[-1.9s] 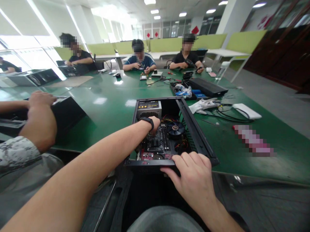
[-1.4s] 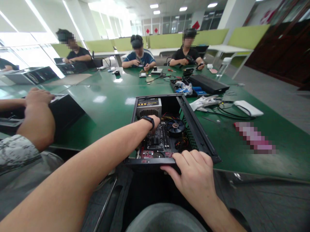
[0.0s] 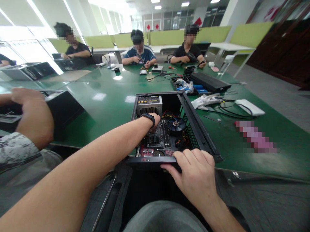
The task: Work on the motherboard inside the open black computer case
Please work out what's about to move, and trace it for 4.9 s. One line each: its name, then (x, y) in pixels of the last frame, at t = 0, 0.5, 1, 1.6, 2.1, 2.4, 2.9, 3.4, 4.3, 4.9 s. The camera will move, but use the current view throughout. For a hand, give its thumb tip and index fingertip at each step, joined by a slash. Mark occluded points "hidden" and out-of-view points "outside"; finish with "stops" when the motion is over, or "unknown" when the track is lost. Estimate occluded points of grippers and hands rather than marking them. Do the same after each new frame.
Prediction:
open black computer case: (169, 130) (168, 130) (166, 126) (161, 93) (157, 85) (160, 91) (165, 120) (168, 131) stops
small memory stick: hidden hidden (162, 115) (150, 91) (145, 94) (143, 90) hidden hidden hidden hidden
left hand: (152, 134)/(154, 126) (152, 135)/(154, 127) (162, 119)/(158, 115) (151, 94)/(148, 91) (147, 99)/(145, 97) (146, 95)/(143, 92) (158, 116)/(156, 112) (152, 134)/(154, 127) stops
right hand: (165, 163)/(174, 158) (165, 163)/(174, 158) (166, 154)/(174, 150) (161, 99)/(167, 95) (161, 90)/(164, 85) (159, 98)/(164, 94) (166, 143)/(171, 139) (170, 167)/(174, 163) stops

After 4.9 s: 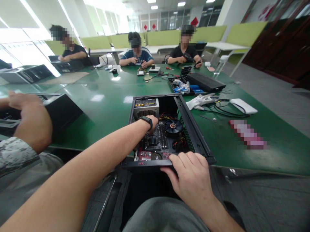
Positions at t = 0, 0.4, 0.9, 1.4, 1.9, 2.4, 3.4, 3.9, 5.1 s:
open black computer case: (165, 131) (164, 131) (165, 131) (165, 131) (163, 123) (157, 96) (160, 111) (164, 130) (164, 130)
small memory stick: hidden hidden hidden hidden hidden (148, 88) (154, 100) hidden hidden
left hand: (149, 136)/(152, 128) (149, 136)/(153, 128) (150, 137)/(153, 128) (150, 136)/(152, 128) (156, 118)/(155, 115) (148, 93)/(147, 90) (153, 103)/(152, 101) (151, 133)/(154, 127) (150, 134)/(152, 126)
right hand: (166, 165)/(170, 161) (166, 165)/(170, 161) (166, 166)/(170, 160) (166, 166)/(170, 160) (164, 149)/(170, 145) (157, 102)/(162, 98) (160, 127)/(166, 123) (166, 163)/(170, 157) (165, 162)/(170, 157)

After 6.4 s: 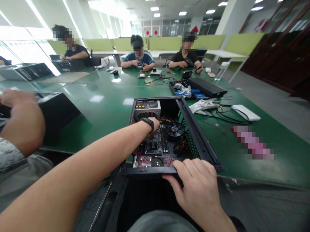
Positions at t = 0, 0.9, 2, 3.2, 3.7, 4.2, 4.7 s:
open black computer case: (167, 135) (167, 137) (167, 137) (167, 135) (161, 110) (156, 90) (156, 92)
small memory stick: hidden hidden hidden hidden (153, 100) (150, 105) (147, 104)
left hand: (150, 139)/(152, 130) (150, 140)/(153, 131) (149, 140)/(153, 131) (160, 131)/(158, 126) (153, 103)/(152, 101) (151, 108)/(152, 107) (148, 107)/(149, 106)
right hand: (169, 173)/(173, 165) (170, 173)/(173, 167) (170, 173)/(173, 165) (170, 167)/(174, 164) (162, 120)/(169, 117) (158, 96)/(160, 91) (157, 100)/(160, 95)

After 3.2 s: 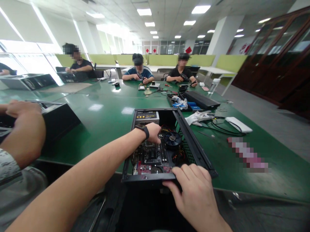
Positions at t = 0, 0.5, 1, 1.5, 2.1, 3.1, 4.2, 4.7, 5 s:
open black computer case: (165, 146) (159, 122) (155, 103) (155, 104) (162, 141) (168, 151) stops
small memory stick: hidden (152, 113) (150, 117) (147, 116) hidden hidden hidden hidden hidden
left hand: (159, 142)/(157, 137) (153, 115)/(151, 114) (150, 121)/(151, 119) (148, 120)/(148, 118) (155, 134)/(154, 130) (150, 150)/(152, 144) stops
right hand: (169, 179)/(173, 175) (161, 131)/(167, 128) (157, 108)/(159, 104) (156, 112)/(158, 107) (164, 159)/(169, 156) (172, 190)/(175, 183) stops

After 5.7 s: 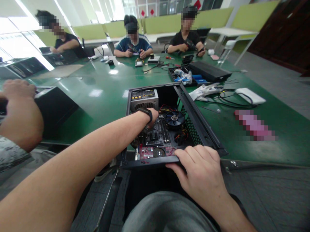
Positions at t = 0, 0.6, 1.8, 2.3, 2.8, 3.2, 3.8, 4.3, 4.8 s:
open black computer case: (167, 126) (167, 126) (157, 95) (154, 78) (157, 92) (164, 118) (167, 124) stops
small memory stick: hidden hidden (146, 86) (139, 90) (144, 82) hidden hidden hidden hidden
left hand: (149, 130)/(152, 121) (149, 129)/(152, 123) (147, 89)/(145, 85) (141, 95)/(139, 92) (145, 87)/(144, 83) (155, 115)/(154, 111) (150, 127)/(153, 122) stops
right hand: (171, 162)/(176, 157) (171, 162)/(176, 157) (157, 103)/(163, 98) (156, 83)/(159, 77) (155, 104)/(160, 99) (166, 146)/(172, 141) (170, 159)/(174, 153) stops

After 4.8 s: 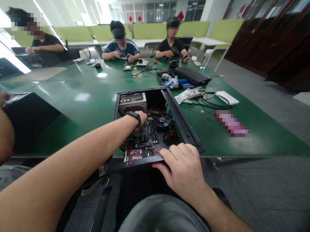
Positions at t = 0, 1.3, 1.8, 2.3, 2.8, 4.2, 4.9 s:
open black computer case: (152, 128) (153, 128) (153, 125) (145, 96) (143, 86) (156, 129) (156, 129)
small memory stick: hidden hidden hidden (133, 85) (127, 86) hidden hidden
left hand: (138, 133)/(142, 126) (139, 132)/(141, 124) (146, 121)/(144, 116) (135, 90)/(133, 88) (129, 90)/(126, 89) (140, 135)/(143, 127) (139, 136)/(143, 126)
right hand: (156, 163)/(161, 155) (157, 162)/(161, 155) (154, 157)/(161, 150) (145, 104)/(151, 97) (143, 92)/(147, 87) (159, 167)/(164, 160) (160, 167)/(164, 159)

